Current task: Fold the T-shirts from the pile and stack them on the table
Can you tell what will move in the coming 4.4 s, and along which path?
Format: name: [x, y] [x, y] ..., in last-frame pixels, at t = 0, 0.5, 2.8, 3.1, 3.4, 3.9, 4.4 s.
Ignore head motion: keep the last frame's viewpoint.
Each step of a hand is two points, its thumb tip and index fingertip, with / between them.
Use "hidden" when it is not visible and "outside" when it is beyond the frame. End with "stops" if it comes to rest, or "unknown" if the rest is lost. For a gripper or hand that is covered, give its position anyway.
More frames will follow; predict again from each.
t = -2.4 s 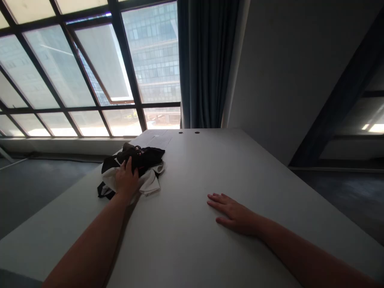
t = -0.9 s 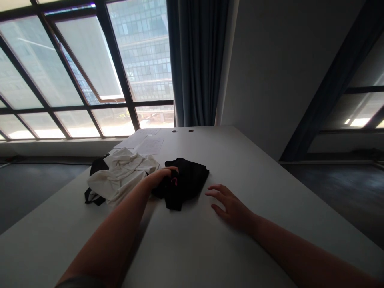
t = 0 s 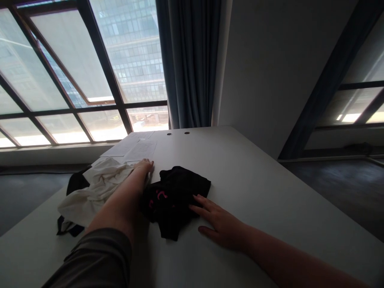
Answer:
black T-shirt with pink lettering: [176, 198] [176, 198] [185, 204] [205, 216] [220, 216] [223, 223] [222, 221]
left hand: [153, 161]/[150, 161] [147, 166]/[153, 165] [142, 191]/[147, 188] [145, 190]/[144, 178] [181, 217]/[181, 194] [194, 251]/[212, 229] [191, 246]/[211, 225]
right hand: [200, 232]/[188, 207] [202, 228]/[190, 204] [211, 208]/[205, 201] [225, 201]/[220, 204] [243, 172]/[240, 175] [253, 177]/[245, 170] [223, 198]/[216, 191]

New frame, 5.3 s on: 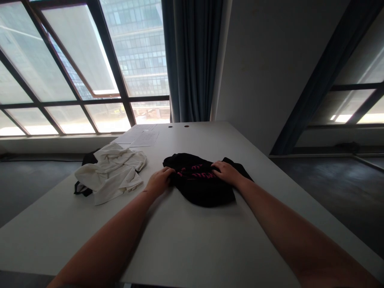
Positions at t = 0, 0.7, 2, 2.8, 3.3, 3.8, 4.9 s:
black T-shirt with pink lettering: [201, 179] [198, 173] [199, 209] [205, 211] [209, 209] [210, 210] [203, 205]
left hand: [168, 179]/[176, 172] [146, 166]/[147, 160] [171, 170]/[170, 173] [169, 180]/[170, 177] [175, 179]/[173, 177] [183, 183]/[184, 189] [145, 161]/[143, 152]
right hand: [213, 171]/[211, 168] [224, 161]/[228, 166] [210, 222]/[201, 222] [212, 180]/[213, 180] [240, 173]/[240, 174] [212, 182]/[210, 181] [235, 154]/[239, 150]

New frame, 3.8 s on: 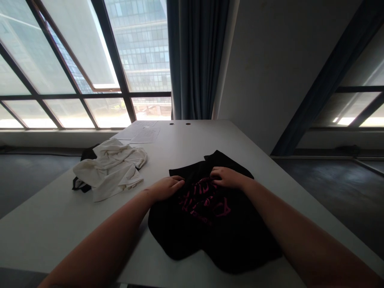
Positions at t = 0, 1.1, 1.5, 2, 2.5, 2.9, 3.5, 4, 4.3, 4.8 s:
black T-shirt with pink lettering: [211, 210] [204, 205] [206, 208] [204, 205] [204, 204] [202, 205] [214, 203] [201, 220] [197, 221] [193, 236]
left hand: [184, 181]/[185, 188] [146, 159]/[144, 149] [164, 173]/[163, 165] [172, 181]/[176, 173] [169, 178]/[170, 178] [173, 177]/[174, 177] [189, 202]/[188, 202] [190, 186]/[187, 192] [170, 167]/[172, 168] [185, 195]/[189, 185]
right hand: [214, 182]/[211, 180] [238, 153]/[242, 149] [229, 168]/[226, 162] [193, 229]/[186, 215] [189, 231]/[181, 224] [209, 221]/[195, 222] [233, 182]/[226, 183] [203, 192]/[201, 187] [197, 200]/[187, 195] [190, 248]/[172, 255]

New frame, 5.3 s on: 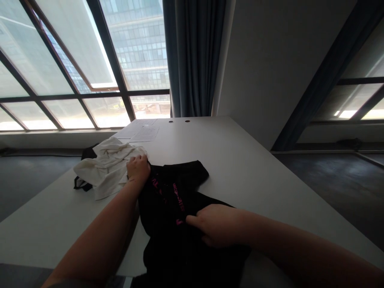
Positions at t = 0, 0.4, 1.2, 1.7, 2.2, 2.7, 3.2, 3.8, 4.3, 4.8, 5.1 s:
black T-shirt with pink lettering: [183, 220] [189, 220] [202, 214] [204, 214] [203, 215] [201, 207] [202, 203] [201, 207] [200, 204] [200, 198] [201, 194]
left hand: [147, 162]/[147, 161] [174, 176]/[175, 173] [177, 204]/[171, 206] [185, 182]/[183, 189] [170, 177]/[167, 175] [152, 159]/[151, 158] [147, 156]/[142, 151] [176, 173]/[175, 164] [187, 158]/[183, 152] [181, 151]/[179, 150] [179, 143]/[178, 142]
right hand: [206, 239]/[191, 224] [214, 210]/[204, 201] [232, 159]/[230, 157] [225, 167]/[221, 168] [229, 162]/[228, 160] [236, 165]/[235, 162] [240, 146]/[242, 142] [218, 164]/[218, 161] [218, 154]/[218, 150] [222, 151]/[219, 146] [222, 150]/[219, 146]

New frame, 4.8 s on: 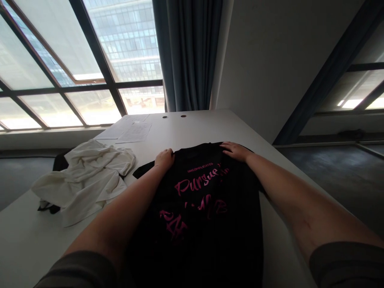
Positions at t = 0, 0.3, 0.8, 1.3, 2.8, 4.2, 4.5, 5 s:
black T-shirt with pink lettering: [198, 210] [199, 205] [196, 204] [196, 209] [197, 219] [199, 223] [199, 223] [198, 218]
left hand: [174, 154]/[172, 153] [173, 145]/[171, 143] [181, 155]/[178, 153] [169, 179]/[169, 163] [140, 236]/[143, 205] [113, 173]/[117, 164] [158, 180]/[161, 171] [163, 175]/[163, 168]
right hand: [223, 152]/[219, 146] [224, 151]/[220, 146] [225, 150]/[221, 145] [249, 160]/[254, 154] [247, 257]/[245, 262] [229, 209]/[218, 190] [238, 189]/[231, 178] [262, 163]/[266, 158]

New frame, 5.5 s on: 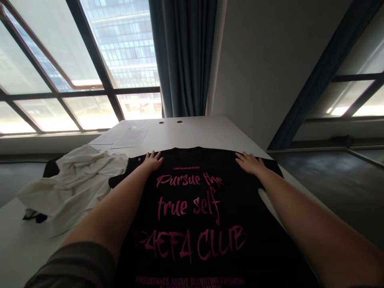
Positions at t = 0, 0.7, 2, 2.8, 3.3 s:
right hand: [236, 158]/[236, 153] [239, 161]/[237, 155] [241, 158]/[240, 152] [272, 156]/[274, 155] [271, 170]/[269, 166]

